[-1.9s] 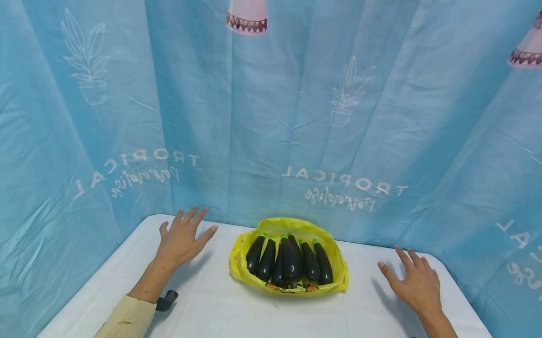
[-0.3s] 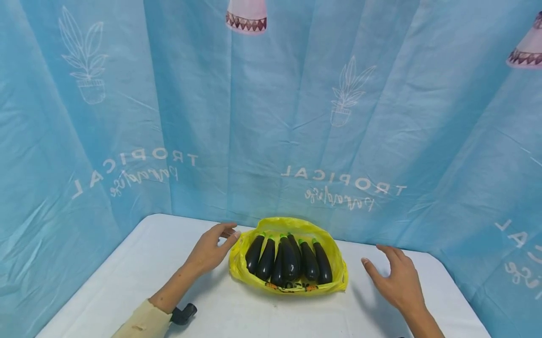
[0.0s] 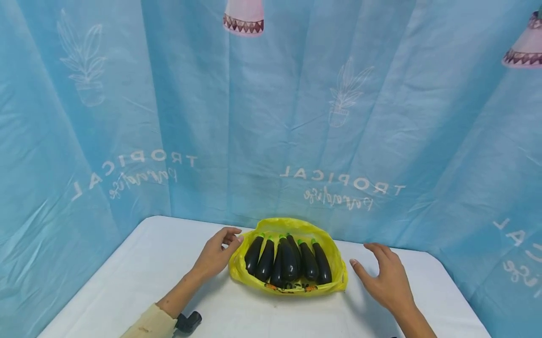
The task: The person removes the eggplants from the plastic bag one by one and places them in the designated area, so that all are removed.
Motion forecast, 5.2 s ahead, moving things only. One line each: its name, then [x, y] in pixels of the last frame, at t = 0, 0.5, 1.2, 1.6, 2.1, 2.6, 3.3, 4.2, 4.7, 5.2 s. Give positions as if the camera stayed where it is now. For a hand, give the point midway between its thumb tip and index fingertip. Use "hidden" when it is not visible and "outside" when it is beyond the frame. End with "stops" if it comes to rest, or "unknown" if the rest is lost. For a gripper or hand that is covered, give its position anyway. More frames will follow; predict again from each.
dark purple eggplant: [289, 259] [289, 259] [289, 259] [289, 259] [289, 259] [289, 259] [288, 256] [288, 252] [301, 245] [322, 243]
left hand: [237, 233] [239, 238] [238, 245] stops
right hand: [351, 250] [333, 253] [312, 253] [304, 252] [292, 251] [281, 246] [278, 249] [283, 248] [295, 242] [315, 238]

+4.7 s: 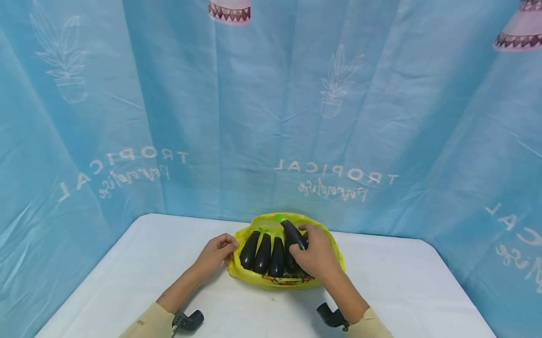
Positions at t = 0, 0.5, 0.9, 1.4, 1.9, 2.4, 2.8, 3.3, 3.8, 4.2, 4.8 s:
dark purple eggplant: [296, 238] [317, 235] [329, 234] [341, 238] [351, 247] [355, 254] [356, 255] stops
right hand: [290, 236] [310, 230] [323, 228] [335, 233] [343, 241] [347, 248] [348, 249] [348, 251] [348, 252] [350, 244] [331, 235]

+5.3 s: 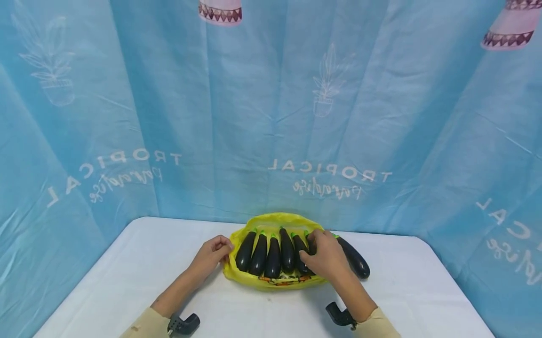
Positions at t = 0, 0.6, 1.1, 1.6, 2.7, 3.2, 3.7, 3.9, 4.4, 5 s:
right hand: [298, 245] [290, 252] [296, 248] [302, 246] [305, 253] [306, 251] [305, 251] [304, 249] [308, 247] [320, 242]

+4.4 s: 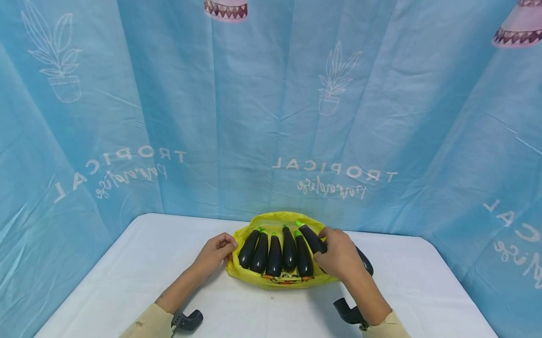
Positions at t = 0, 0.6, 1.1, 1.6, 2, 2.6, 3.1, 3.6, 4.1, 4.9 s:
dark purple eggplant: [315, 243] [327, 241] [338, 237] [347, 239] [356, 239] [365, 244] [367, 247] [367, 252] [367, 255] [371, 259]
right hand: [311, 246] [324, 241] [336, 238] [344, 238] [353, 238] [362, 241] [365, 244] [366, 250] [366, 251] [360, 236]

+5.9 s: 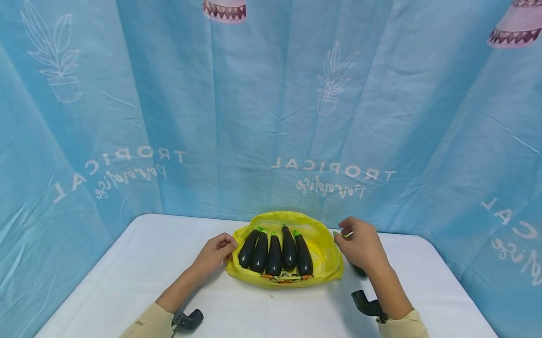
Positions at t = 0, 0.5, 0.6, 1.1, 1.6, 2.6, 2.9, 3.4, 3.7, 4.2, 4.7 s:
dark purple eggplant: [304, 255] [304, 255] [304, 255] [304, 255] [303, 253] [303, 251] [304, 250] [307, 248] [309, 244] [317, 240] [326, 237]
right hand: [331, 231] [315, 237] [313, 238] [301, 247] [298, 250] [298, 252] [300, 250] [303, 247] [306, 243] [314, 239] [323, 236]

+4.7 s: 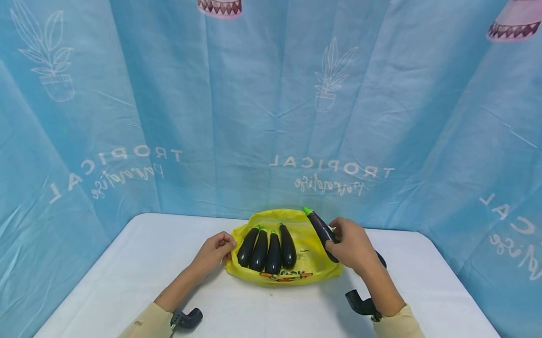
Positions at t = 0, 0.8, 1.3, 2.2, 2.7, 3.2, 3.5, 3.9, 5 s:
dark purple eggplant: [325, 235] [348, 231] [359, 231] [376, 238] [380, 243] [381, 249] stops
right hand: [322, 234] [345, 230] [359, 230] [375, 235] [378, 238] [380, 246] [379, 247] [379, 246] [368, 227]

